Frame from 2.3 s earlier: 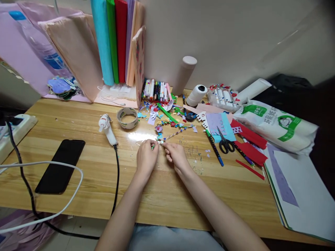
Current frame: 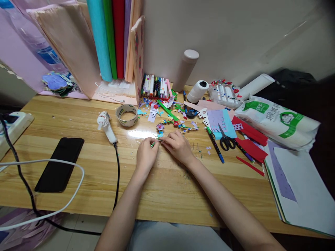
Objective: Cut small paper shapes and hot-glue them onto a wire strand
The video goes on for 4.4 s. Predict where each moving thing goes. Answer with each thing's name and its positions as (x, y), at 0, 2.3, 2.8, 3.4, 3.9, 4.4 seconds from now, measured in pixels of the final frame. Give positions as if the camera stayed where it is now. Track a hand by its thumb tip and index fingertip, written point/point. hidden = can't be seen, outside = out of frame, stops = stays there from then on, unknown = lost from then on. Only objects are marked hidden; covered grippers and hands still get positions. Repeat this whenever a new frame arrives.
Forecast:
white hot glue gun: (106, 125) (104, 125) (207, 139) (251, 151) (248, 150) (237, 148)
right hand: (162, 141)/(160, 139) (100, 137)/(106, 132) (200, 149)/(189, 152) (244, 157)/(233, 161) (241, 157)/(230, 158) (232, 156)/(221, 153)

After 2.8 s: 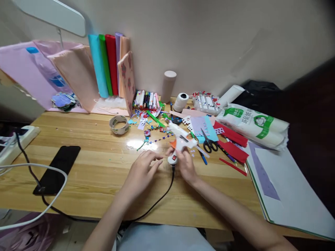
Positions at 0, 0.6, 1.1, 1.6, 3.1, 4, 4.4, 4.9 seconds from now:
white hot glue gun: (181, 141) (222, 150) (219, 149) (211, 149) (204, 149) (203, 149) (192, 157) (191, 156)
small lilac paper shape: (193, 152) (193, 152) hidden hidden (184, 157) (181, 158) (167, 143) (167, 144)
left hand: (160, 162)/(163, 159) (197, 157)/(194, 150) (189, 148)/(189, 147) (180, 147)/(181, 147) (184, 158)/(184, 158) (182, 156)/(181, 158) (169, 143)/(167, 145) (169, 144)/(167, 145)
right hand: (175, 149)/(168, 153) (216, 156)/(208, 160) (213, 156)/(206, 158) (206, 156)/(199, 155) (189, 155)/(191, 151) (191, 154)/(190, 151) (187, 162)/(184, 165) (185, 163)/(185, 170)

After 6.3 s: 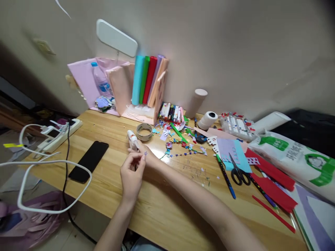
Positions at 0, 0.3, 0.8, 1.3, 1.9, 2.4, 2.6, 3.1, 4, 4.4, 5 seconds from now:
white hot glue gun: (133, 140) (128, 135) stops
wire strand with colorful paper shapes: (182, 154) (182, 154) (182, 154) (182, 154) (182, 154) (180, 154) (175, 154) stops
small lilac paper shape: (146, 153) (130, 150) (147, 154) (185, 156) (188, 160) (173, 154) (172, 155) stops
left hand: (145, 156)/(145, 156) (128, 151)/(130, 151) (146, 154)/(148, 157) (184, 156)/(184, 159) (187, 160)/(187, 161) (174, 156)/(174, 153) (173, 156)/(173, 153) (166, 156)/(166, 156) (167, 154)/(166, 156) stops
right hand: (128, 150)/(131, 148) (123, 141)/(128, 140) (150, 145)/(149, 146) (191, 156)/(188, 155) (191, 156)/(190, 158) (186, 146)/(186, 149) (180, 150)/(181, 153) (179, 151)/(179, 153) (178, 152)/(178, 155) (176, 150)/(176, 152) (175, 156)/(175, 154)

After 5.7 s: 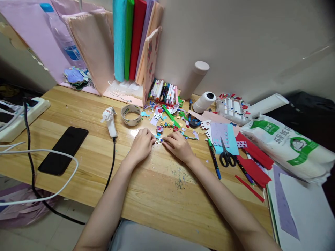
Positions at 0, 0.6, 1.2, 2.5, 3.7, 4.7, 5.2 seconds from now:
white hot glue gun: (110, 120) (110, 120) (110, 120) (213, 161) (221, 158) (215, 159) (204, 164)
wire strand with colorful paper shapes: (162, 141) (161, 141) (171, 139) stops
small lilac paper shape: hidden hidden hidden hidden (196, 152) (197, 164) (182, 141)
left hand: (155, 139)/(155, 141) (154, 138)/(154, 141) (153, 138)/(153, 141) (204, 171)/(204, 169) (196, 152)/(193, 153) (199, 164)/(195, 164) (184, 143)/(179, 143)
right hand: (164, 142)/(162, 140) (164, 142)/(162, 140) (179, 154)/(176, 147) (211, 169)/(204, 163) (217, 165)/(208, 166) (201, 162)/(201, 161) (198, 169)/(191, 174)

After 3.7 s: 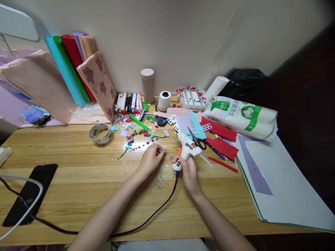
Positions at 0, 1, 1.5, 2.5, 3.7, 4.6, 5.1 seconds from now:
white hot glue gun: (186, 149) (181, 151) (171, 160) (169, 160) (78, 148) (75, 146) (75, 146)
small lilac paper shape: (166, 151) (165, 162) (147, 146) (146, 146) (70, 180) (112, 176) (145, 168)
left hand: (165, 150)/(164, 152) (166, 161)/(164, 163) (147, 147)/(146, 148) (147, 147)/(145, 149) (66, 185)/(72, 182) (109, 180)/(115, 178) (143, 171)/(146, 171)
right hand: (181, 157)/(177, 160) (168, 159)/(170, 157) (165, 167)/(163, 174) (164, 168)/(166, 178) (74, 162)/(80, 156) (119, 170)/(114, 170) (155, 171)/(146, 175)

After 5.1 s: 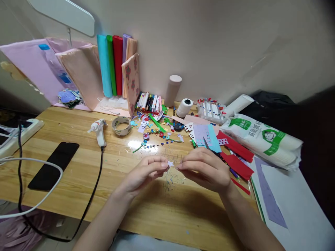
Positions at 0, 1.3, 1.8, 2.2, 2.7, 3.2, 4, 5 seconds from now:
small lilac paper shape: (171, 164) (156, 146) (156, 146) (156, 145) (155, 145) stops
left hand: (169, 165)/(170, 166) (157, 148)/(158, 150) (155, 146)/(156, 147) (156, 147)/(153, 145) (153, 145)/(154, 145) stops
right hand: (182, 168)/(177, 169) (172, 147)/(172, 148) (166, 141)/(165, 142) (162, 142)/(161, 143) (160, 145)/(159, 146) (159, 145)/(158, 148) (156, 147)/(156, 144) (154, 147)/(154, 145)

